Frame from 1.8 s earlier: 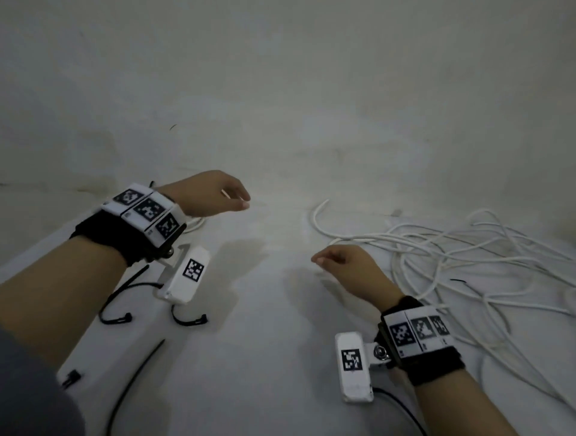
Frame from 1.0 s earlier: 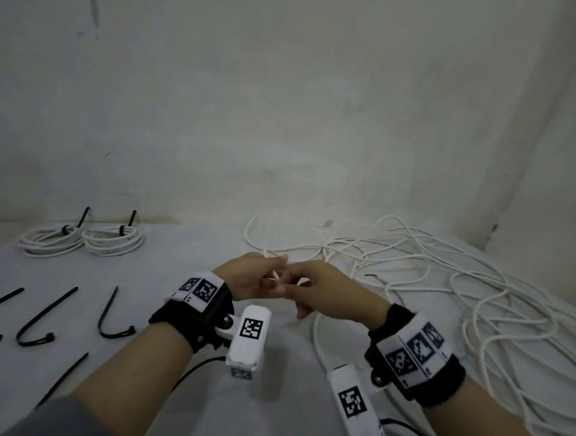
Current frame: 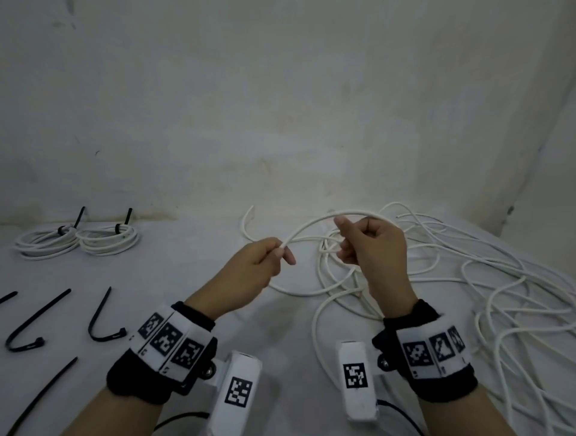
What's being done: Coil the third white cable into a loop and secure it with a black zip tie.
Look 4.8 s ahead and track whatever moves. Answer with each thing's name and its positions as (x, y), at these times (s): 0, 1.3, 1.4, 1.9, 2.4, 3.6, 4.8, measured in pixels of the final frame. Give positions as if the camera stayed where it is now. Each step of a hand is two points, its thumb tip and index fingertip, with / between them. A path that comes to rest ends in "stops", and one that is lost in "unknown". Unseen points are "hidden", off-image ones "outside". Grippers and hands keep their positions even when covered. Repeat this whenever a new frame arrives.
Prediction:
white cable: (328, 218) (224, 169) (232, 168) (177, 218) (216, 228) (256, 237) (227, 228)
left hand: (280, 244)/(292, 264) (172, 187)/(171, 203) (174, 196)/(168, 207) (124, 175)/(137, 181) (204, 187)/(212, 208) (234, 198)/(227, 226) (222, 204)/(231, 227)
right hand: (337, 216)/(342, 238) (280, 188)/(286, 197) (291, 184)/(298, 188) (222, 263)/(210, 261) (237, 250)/(221, 256) (249, 183)/(273, 212) (234, 232)/(229, 234)

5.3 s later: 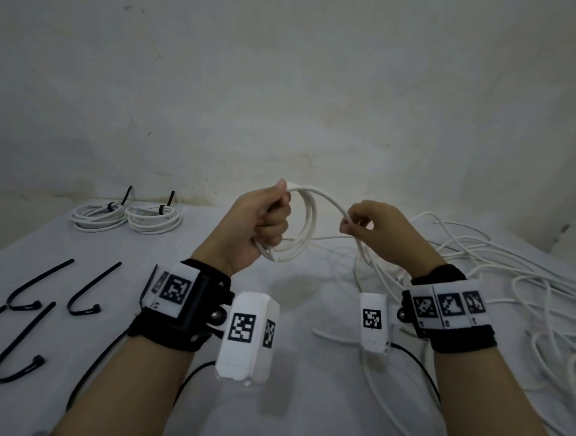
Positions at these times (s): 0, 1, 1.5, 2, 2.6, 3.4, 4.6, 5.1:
white cable: (297, 220) (260, 187) (251, 191) (297, 238) (319, 238) (314, 231) (312, 237) (316, 235)
left hand: (283, 180)/(280, 203) (221, 150)/(228, 171) (208, 152)/(227, 172) (285, 182)/(314, 223) (310, 187)/(301, 219) (284, 169)/(306, 212) (312, 201)/(310, 224) (291, 180)/(292, 222)
right hand: (341, 227)/(344, 232) (343, 215)/(335, 208) (351, 244)/(319, 240) (301, 216)/(300, 209) (316, 216)/(306, 199) (317, 198)/(301, 198) (341, 211)/(304, 200) (321, 198)/(310, 207)

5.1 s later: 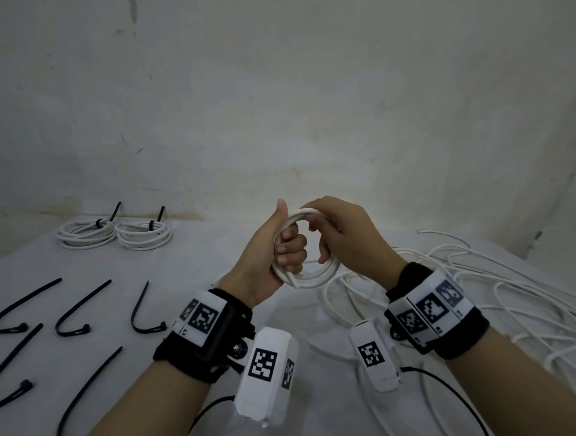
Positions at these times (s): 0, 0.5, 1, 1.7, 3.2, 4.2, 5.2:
white cable: (306, 249) (270, 216) (229, 195) (220, 196) (294, 251) (293, 251) (250, 207)
left hand: (281, 197)/(282, 238) (226, 177)/(233, 211) (171, 168)/(193, 196) (168, 168)/(189, 191) (295, 211)/(295, 225) (285, 204)/(278, 229) (215, 165)/(218, 192)
right hand: (310, 213)/(299, 222) (334, 237)/(335, 250) (353, 200)/(356, 206) (331, 253)/(318, 251) (307, 223)/(291, 207) (304, 220)/(287, 207) (357, 225)/(352, 223)

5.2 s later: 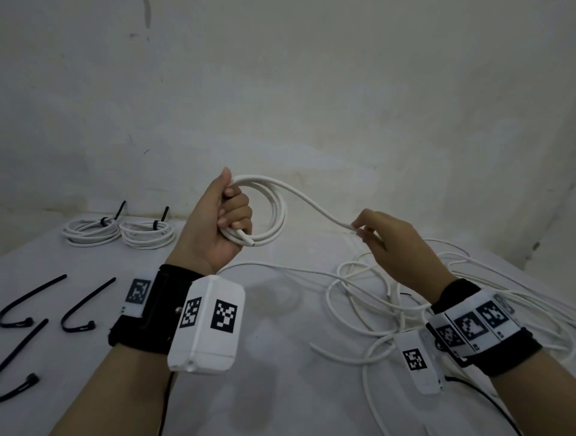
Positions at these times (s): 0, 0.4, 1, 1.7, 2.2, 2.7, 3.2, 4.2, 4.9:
white cable: (256, 209) (235, 199) (297, 236) (322, 249) (301, 237) (303, 243) (302, 231) (246, 198) (295, 216)
left hand: (225, 168)/(227, 195) (193, 169)/(206, 186) (287, 191)/(296, 222) (305, 200)/(331, 231) (295, 226)/(276, 223) (297, 204)/(298, 223) (286, 190)/(275, 217) (210, 170)/(216, 197) (284, 194)/(291, 223)
right hand: (360, 231)/(355, 228) (379, 258)/(355, 253) (307, 236)/(314, 235) (314, 212)/(322, 214) (300, 224)/(293, 192) (303, 210)/(304, 213) (311, 206)/(305, 200) (349, 247)/(340, 242) (292, 255)/(293, 253)

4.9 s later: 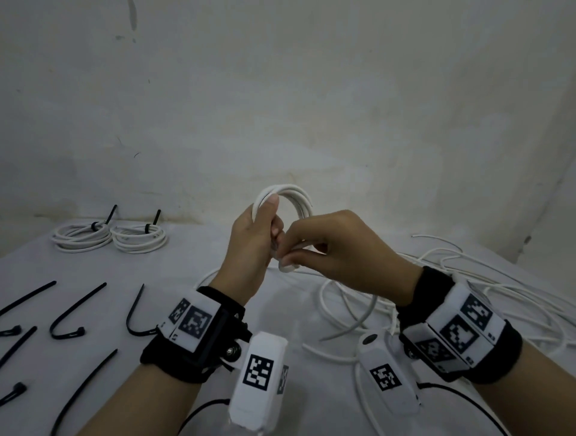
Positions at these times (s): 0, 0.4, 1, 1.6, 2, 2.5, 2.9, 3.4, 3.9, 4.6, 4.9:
white cable: (284, 216) (313, 243) (300, 241) (281, 216) (281, 212) (295, 226) (278, 234) (276, 234) (271, 229) (270, 226) (283, 227)
left hand: (273, 194)/(281, 223) (289, 200)/(308, 225) (290, 200)/(279, 224) (242, 177)/(243, 211) (245, 182)/(256, 209) (269, 190)/(276, 199) (260, 190)/(266, 217) (256, 185)/(267, 216) (247, 184)/(260, 212) (234, 190)/(255, 209) (248, 194)/(269, 210)
right hand: (281, 255)/(282, 253) (294, 216)/(307, 212) (300, 190)/(318, 198) (322, 224)/(320, 231) (314, 215)/(296, 233) (312, 216)/(311, 239) (290, 223)/(292, 244) (317, 215)/(315, 225) (300, 225)/(285, 234) (307, 223)/(284, 200) (292, 223)/(288, 216)

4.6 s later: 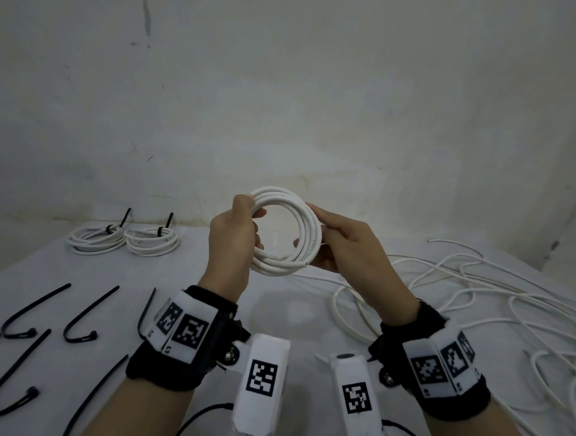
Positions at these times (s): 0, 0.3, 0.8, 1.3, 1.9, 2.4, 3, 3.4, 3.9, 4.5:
white cable: (283, 231) (296, 232) (301, 235) (304, 242) (330, 221) (312, 241) (319, 255) (317, 270) (310, 284) (291, 305)
black zip tie: (92, 393) (92, 393) (92, 393) (92, 393) (92, 393) (92, 393) (92, 393) (92, 393) (74, 416) outside
left hand: (246, 194)/(267, 214) (260, 198)/(281, 215) (266, 200)/(288, 219) (267, 191)/(295, 219) (309, 212)/(332, 230) (297, 219)/(302, 237) (302, 227)/(313, 244) (311, 234)/(312, 252) (293, 242)/(307, 274) (116, 371)/(62, 394)
right hand: (321, 228)/(298, 205) (306, 228)/(301, 221) (311, 220)/(307, 209) (316, 206)/(307, 205) (357, 195)/(350, 200) (322, 209)/(326, 185) (322, 216)/(328, 212) (312, 216)/(317, 231) (320, 236)/(327, 269) (295, 258)/(300, 290)

